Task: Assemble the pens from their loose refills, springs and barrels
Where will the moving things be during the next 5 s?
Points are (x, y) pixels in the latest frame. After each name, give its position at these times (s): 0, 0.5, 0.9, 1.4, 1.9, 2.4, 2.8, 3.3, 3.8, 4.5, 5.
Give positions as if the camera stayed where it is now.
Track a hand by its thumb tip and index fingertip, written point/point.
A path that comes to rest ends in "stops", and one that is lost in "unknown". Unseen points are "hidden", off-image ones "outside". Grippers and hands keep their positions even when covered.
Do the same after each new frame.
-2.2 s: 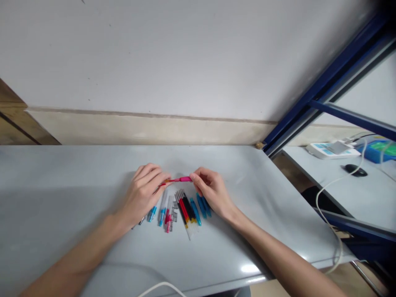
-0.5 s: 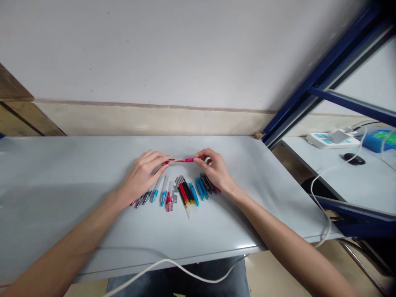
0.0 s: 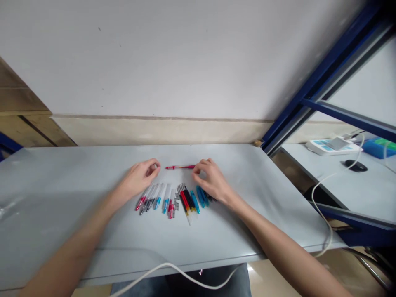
clear pen barrel with pink clip: (142, 199) (142, 199) (150, 193) (153, 171) (158, 176) (162, 180) (161, 183) (155, 176) (156, 176) (159, 179) (157, 184)
black ink refill: (191, 201) (191, 202) (191, 203) (202, 182) (184, 169) (186, 167) (174, 176) (163, 169) (168, 172) (175, 177) hidden
small metal spring: hidden hidden hidden hidden hidden hidden hidden hidden (177, 206) (182, 177) hidden
left hand: (158, 168)/(159, 170) (159, 178)/(157, 180) (158, 179)/(158, 179) (158, 169)/(160, 164) (167, 176)/(175, 174) (169, 177)/(175, 173) (170, 177)/(175, 176) (162, 171)/(162, 175) (165, 173)/(165, 177) (170, 178)/(172, 182) (179, 187)/(176, 187)
right hand: (194, 174)/(194, 177) (185, 185)/(188, 188) (184, 184)/(187, 188) (198, 160)/(200, 170) (196, 161)/(194, 164) (198, 159)/(197, 162) (181, 175)/(186, 180) (183, 182)/(181, 182) (177, 210)/(178, 206) (184, 176)/(187, 173) (175, 182)/(178, 189)

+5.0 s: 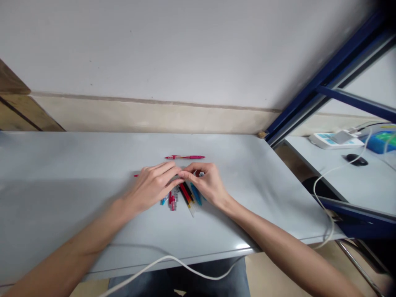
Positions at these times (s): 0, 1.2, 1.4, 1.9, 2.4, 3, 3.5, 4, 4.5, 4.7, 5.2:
clear pen barrel with pink clip: (161, 174) (156, 169) (156, 168) (167, 172) (174, 163) (174, 168) (176, 167) (179, 163) (176, 163) stops
pink pen grip: hidden (186, 158) (183, 161) (181, 172) (187, 164) (188, 167) (190, 167) (199, 161) hidden hidden hidden
clear pen barrel with black clip: (150, 189) (150, 189) (150, 189) (150, 189) (150, 189) (150, 189) (150, 189) (150, 189) (157, 170) stops
left hand: (181, 178)/(177, 178) (172, 171)/(173, 176) (172, 171)/(172, 176) (179, 177)/(182, 161) (174, 168)/(183, 149) (172, 168)/(173, 168) (173, 170)/(176, 169) (158, 169)/(158, 169) (161, 169)/(160, 170) stops
right hand: (177, 173)/(180, 181) (194, 147)/(185, 158) (193, 152)/(183, 161) (182, 173)/(175, 173) (189, 156)/(192, 172) (188, 157)/(194, 175) (190, 157)/(200, 174) (198, 161)/(196, 158) (184, 181)/(187, 182) (182, 180)/(186, 181) (180, 178)/(183, 178)

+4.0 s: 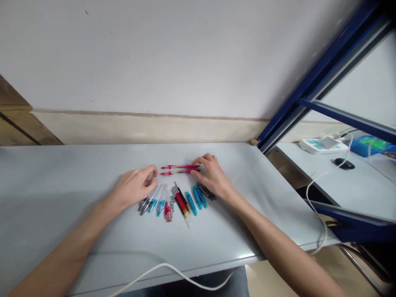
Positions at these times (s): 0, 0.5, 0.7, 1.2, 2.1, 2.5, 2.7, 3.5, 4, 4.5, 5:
pink pen grip: (193, 171) hidden hidden hidden hidden (184, 171) stops
clear pen barrel with black clip: (145, 202) (153, 181) (152, 181) (153, 182) (155, 180) (158, 179) (159, 179) (163, 181) (157, 177) (160, 177) (163, 180)
black ink refill: (184, 200) hidden hidden hidden (186, 185) (183, 172) (181, 169) (173, 181) hidden hidden hidden
small metal spring: hidden hidden hidden hidden hidden hidden hidden hidden hidden (172, 203) (179, 174)
left hand: (154, 179)/(154, 179) (156, 180)/(156, 180) (158, 179)/(156, 181) (158, 179)/(157, 181) (157, 178)/(160, 178) (165, 179)/(169, 176) (166, 178)/(168, 178) (170, 182)/(169, 187) (163, 174)/(164, 180) (164, 177)/(165, 183) (165, 180)/(172, 177)
right hand: (193, 170)/(191, 167) (179, 190)/(183, 192) (177, 190)/(182, 191) (175, 187)/(179, 188) (179, 185)/(182, 189) (191, 161)/(191, 166) (193, 159)/(191, 164) (172, 178)/(176, 187) (172, 205)/(171, 200) (172, 204)/(173, 201) (183, 172)/(184, 169)

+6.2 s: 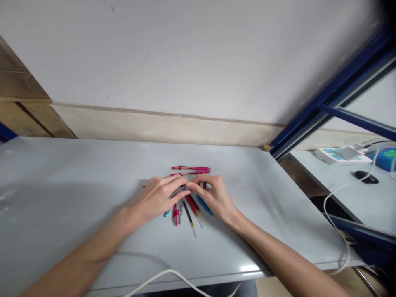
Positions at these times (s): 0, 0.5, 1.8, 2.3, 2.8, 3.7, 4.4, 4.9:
clear pen barrel with black clip: (176, 186) (169, 182) (173, 181) (164, 179) (180, 177) (185, 178) (180, 178) (186, 178)
black pen grip: hidden (220, 195) (189, 177) (191, 178) (193, 178) (196, 178) (194, 174) (205, 175)
left hand: (188, 192)/(186, 188) (178, 182)/(183, 180) (179, 181)/(179, 182) (187, 192)/(203, 169) (175, 177)/(177, 178) (179, 179)/(180, 181) (179, 179)/(182, 177) (177, 180)/(179, 180)
right hand: (187, 182)/(191, 193) (214, 165)/(210, 166) (193, 176)/(188, 179) (188, 178)/(186, 189) (195, 171)/(195, 183) (198, 169)/(206, 187) (199, 169)/(201, 180) (206, 177)/(205, 176)

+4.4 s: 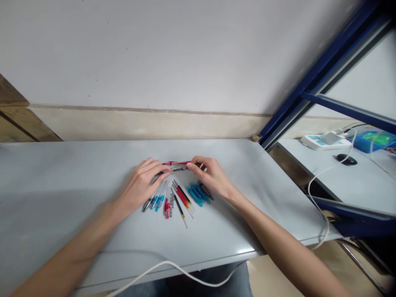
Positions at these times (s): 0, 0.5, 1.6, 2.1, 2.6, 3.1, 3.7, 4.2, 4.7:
clear pen barrel with black clip: (168, 172) (175, 172) stops
black pen grip: (184, 167) (196, 168) stops
clear pen barrel with black clip: (147, 205) (147, 205) (150, 199) (161, 176) (161, 177) (166, 177) (158, 171) (162, 173) (164, 174)
black ink refill: (183, 194) (183, 194) (181, 186) (193, 167) (182, 167) (173, 174) hidden hidden hidden
small metal spring: hidden hidden hidden hidden hidden hidden hidden (172, 197) (182, 170)
left hand: (168, 173)/(172, 171) (167, 175)/(169, 174) (156, 183)/(160, 182) (168, 176)/(173, 173) (170, 176)/(173, 175) (174, 179)/(176, 178) (163, 169)/(164, 174) (165, 172)/(171, 172) (167, 175)/(172, 175)
right hand: (188, 163)/(191, 173) (197, 170)/(196, 169) (177, 185)/(180, 188) (188, 162)/(184, 161) (193, 156)/(196, 159) (175, 174)/(180, 179) (173, 197)/(172, 196) (174, 198)/(174, 198) (184, 168)/(187, 169)

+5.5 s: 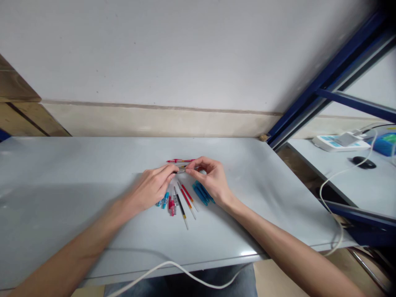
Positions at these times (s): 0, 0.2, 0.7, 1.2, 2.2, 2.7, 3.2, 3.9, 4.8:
clear pen barrel with black clip: (173, 172) (173, 172) (173, 174) (165, 175) (168, 178) (167, 178) (170, 174) (173, 173) (176, 169)
black pen grip: (211, 191) (211, 191) (211, 191) (211, 191) (206, 187) (205, 180) (186, 168) (184, 172) (189, 168)
left hand: (172, 175)/(179, 174) (171, 175)/(178, 174) (172, 176)/(180, 174) (175, 176)/(178, 173) (176, 178)/(180, 176) (176, 178)/(177, 180) (175, 175)/(175, 180) (177, 179)/(182, 169) (171, 167)/(175, 168)
right hand: (186, 169)/(189, 170) (187, 168)/(190, 168) (185, 170)/(187, 170) (205, 177)/(200, 169) (215, 195)/(200, 181) (208, 187)/(208, 192) (191, 163)/(187, 164) (187, 174)/(183, 174) (193, 161)/(195, 174)

